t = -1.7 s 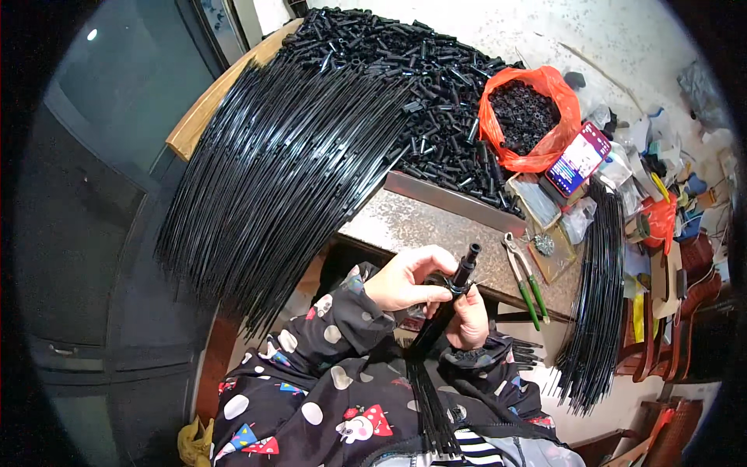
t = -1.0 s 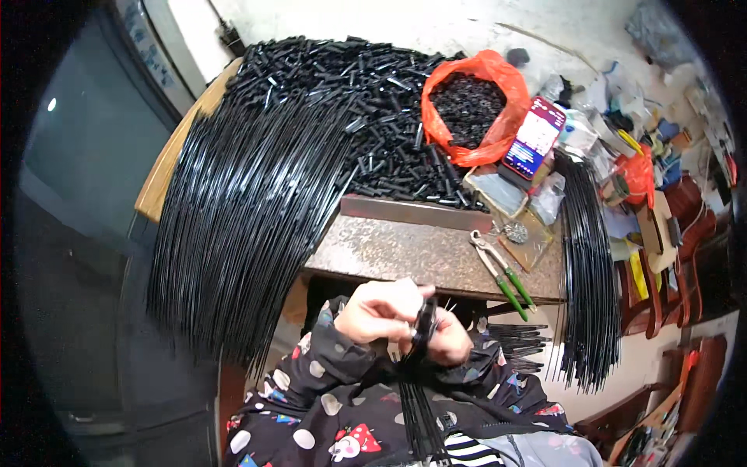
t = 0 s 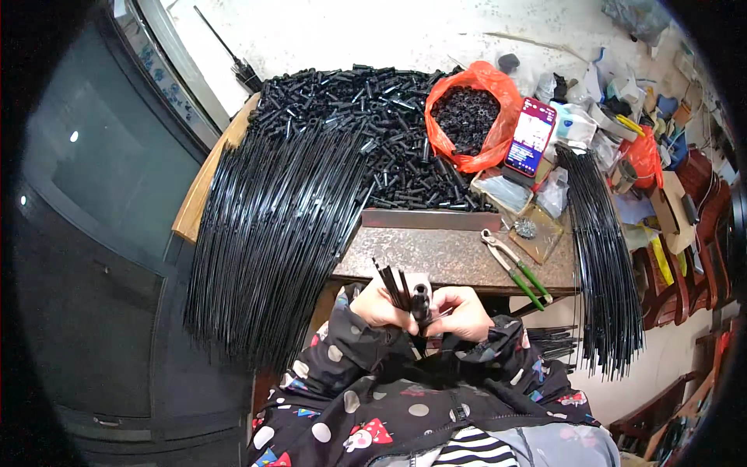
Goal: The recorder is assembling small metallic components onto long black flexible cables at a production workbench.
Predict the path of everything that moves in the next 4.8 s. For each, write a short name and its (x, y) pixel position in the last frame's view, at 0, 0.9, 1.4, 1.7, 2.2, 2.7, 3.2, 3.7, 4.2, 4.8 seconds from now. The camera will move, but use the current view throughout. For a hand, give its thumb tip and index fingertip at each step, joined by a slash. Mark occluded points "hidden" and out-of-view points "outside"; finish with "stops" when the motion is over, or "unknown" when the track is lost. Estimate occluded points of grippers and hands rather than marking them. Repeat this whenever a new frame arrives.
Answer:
bundle of black ribs with tubular runner: (418, 318) (416, 301) (404, 279) (417, 277) (380, 255) (394, 263) (386, 262) (389, 259) (386, 257) (383, 265)
green-handled pincers: (514, 266) (514, 266) (514, 266) (510, 268) (473, 288) (460, 322) (458, 318) (460, 312) (461, 330) (455, 322)
left hand: (425, 340)/(433, 315) (449, 313)/(442, 309) (441, 294)/(431, 283) (453, 294)/(444, 268) (444, 312)/(403, 219) (456, 320)/(431, 255) (455, 325)/(425, 260) (451, 324)/(426, 242) (452, 303)/(424, 275) (441, 286)/(426, 262)
right hand: (435, 343)/(441, 326) (435, 315)/(449, 283) (466, 320)/(477, 303) (526, 310)/(525, 287) (512, 338)/(514, 323) (484, 361)/(470, 335) (494, 352)/(484, 321) (483, 354)/(474, 317) (483, 365)/(452, 331) (463, 351)/(458, 335)

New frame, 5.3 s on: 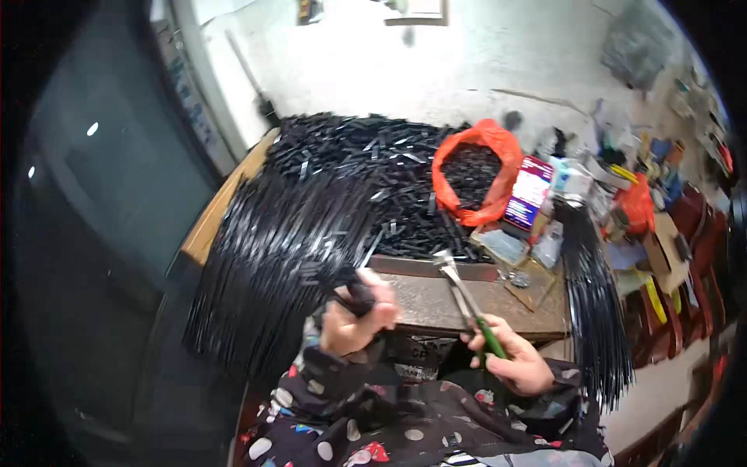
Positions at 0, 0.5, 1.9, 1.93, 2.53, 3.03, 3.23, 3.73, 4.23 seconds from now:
bundle of black ribs with tubular runner: (356, 300) (375, 305) (389, 311) (391, 312) (380, 305) (400, 306) (394, 301) (397, 303) (403, 308)
green-handled pincers: (473, 315) (464, 325) (450, 362) (450, 362) (441, 364) (455, 364) (469, 330) (473, 329) (459, 362)
left hand: (403, 318)/(390, 306) (395, 330)/(398, 311) (445, 350)/(429, 312) (446, 351)/(429, 314) (417, 327)/(415, 319) (455, 354)/(434, 304) (453, 348)/(425, 294) (454, 351)/(433, 296) (461, 337)/(436, 315)
right hand: (492, 383)/(484, 363) (519, 363)/(509, 354) (470, 399)/(447, 369) (468, 400)/(445, 370) (456, 419)/(447, 414) (478, 421)/(463, 410) (508, 347)/(510, 320) (496, 352)/(502, 319) (475, 397)/(449, 373)

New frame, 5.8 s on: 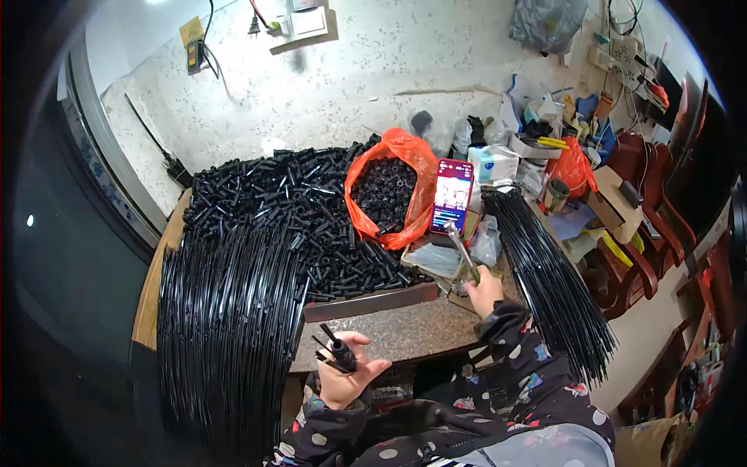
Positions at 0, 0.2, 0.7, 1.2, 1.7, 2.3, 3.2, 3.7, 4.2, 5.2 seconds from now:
bundle of black ribs with tubular runner: (344, 360) (356, 363) (412, 357) (404, 360) (390, 374) (352, 359) (344, 366) (325, 376) (338, 360) (407, 376)
green-handled pincers: (466, 259) (502, 242) (418, 385) (357, 442) (404, 348) (372, 445) (358, 436) (441, 335) stops
left hand: (392, 371)/(370, 352) (409, 378)/(388, 356) (468, 371)/(437, 323) (454, 374)/(403, 326) (431, 400)/(413, 339) (412, 376)/(393, 356) (406, 363)/(382, 360) (373, 379)/(364, 366) (186, 376)/(213, 383) (421, 359)/(412, 355)
right hand: (474, 296)/(482, 284) (493, 275)/(502, 269) (444, 357)/(454, 339) (435, 373)/(448, 357) (419, 381)/(424, 354) (461, 418)/(426, 401) (446, 404)/(424, 375) (462, 343)/(477, 328) (471, 351)/(468, 310) (433, 349)/(430, 339)

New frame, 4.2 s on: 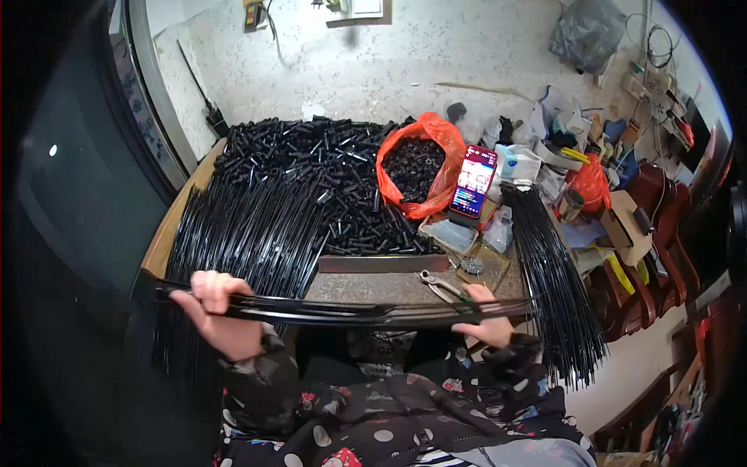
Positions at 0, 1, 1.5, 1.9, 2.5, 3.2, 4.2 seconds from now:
bundle of black ribs with tubular runner: (344, 314) (407, 341) (424, 318) (423, 312) (402, 323) (390, 357) (399, 355)
small black plastic notched cap: hidden hidden hidden hidden (412, 288) (402, 318) (404, 316)
left hand: (193, 304)/(219, 316) (424, 327)/(415, 322) (413, 219)/(412, 213) (404, 205)/(403, 201) (412, 298)/(416, 281) (396, 332)/(405, 323) (417, 342)/(403, 313)
right hand: (470, 336)/(473, 296) (437, 318)/(435, 308) (458, 281)/(452, 279) (451, 291)/(444, 285) (432, 317)/(431, 309) (421, 337)/(423, 320) (424, 334)/(421, 325)

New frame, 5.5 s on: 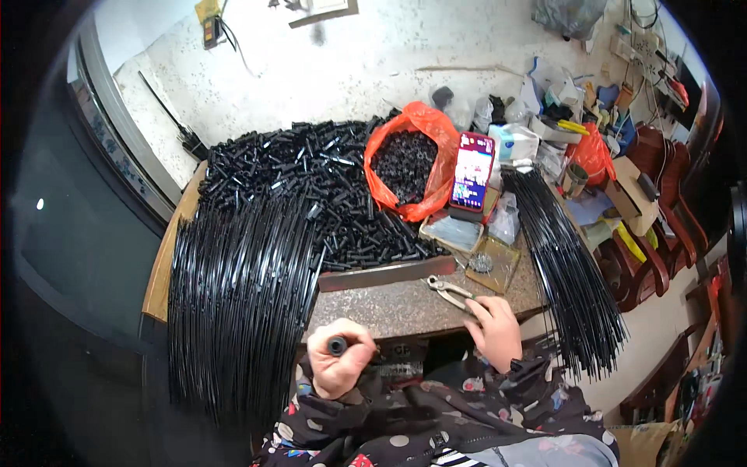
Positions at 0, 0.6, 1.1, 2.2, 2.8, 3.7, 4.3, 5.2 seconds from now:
bundle of black ribs with tubular runner: (345, 371) (348, 345) (366, 362) (375, 351) (364, 353) (365, 351) (368, 355) (401, 356)
green-handled pincers: (465, 301) (430, 339) (429, 372) (439, 363) (437, 346) (413, 372) (461, 268) (502, 231)
small black plastic notched cap: (337, 346) (347, 322) hidden (370, 327) (358, 333) (360, 338) (364, 342) (399, 344)
left hand: (376, 360)/(378, 358) (342, 311)/(372, 287) (370, 330)/(389, 298) (436, 363)/(403, 305) (422, 369)/(394, 316) (408, 339)/(397, 324) (417, 356)/(394, 322) (450, 357)/(438, 320)
right hand: (479, 341)/(478, 319) (476, 378)/(478, 366) (466, 387)/(449, 399) (474, 400)/(461, 373) (469, 366)/(461, 336) (425, 411)/(423, 404) (490, 291)/(487, 278) (482, 279)/(489, 275)

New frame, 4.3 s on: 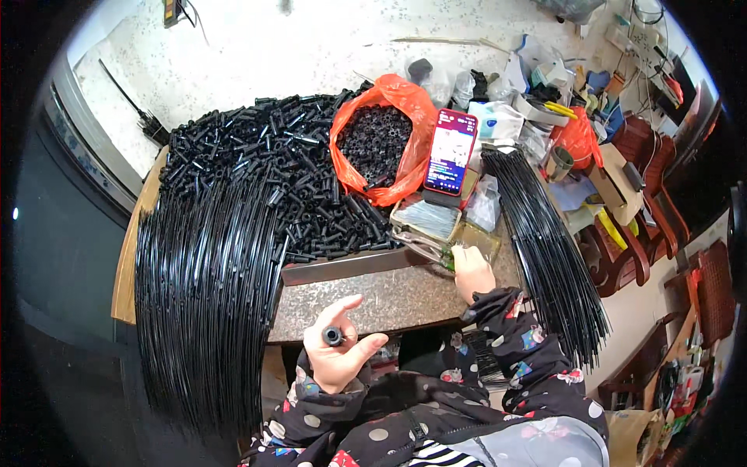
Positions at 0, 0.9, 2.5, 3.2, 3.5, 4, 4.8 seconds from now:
bundle of black ribs with tubular runner: (337, 349) (372, 351) (379, 366) (330, 347) (346, 346) (346, 339) (309, 350)
green-handled pincers: (434, 251) (479, 214) (457, 290) (437, 305) (419, 360) (420, 351) (403, 289)
small black plastic notched cap: (333, 336) (369, 337) (380, 351) (328, 333) (342, 331) (341, 324) (304, 338)
left hand: (389, 349)/(363, 313) (424, 350)/(410, 312) (441, 367)/(410, 311) (405, 359)/(371, 291) (404, 345)/(388, 318) (397, 331)/(379, 313) (341, 330)/(340, 310)
right hand: (465, 275)/(462, 261) (457, 265)/(465, 260) (416, 364)/(423, 345) (448, 357)/(442, 352) (443, 384)/(415, 360) (446, 373)/(421, 348) (426, 323)/(430, 305)

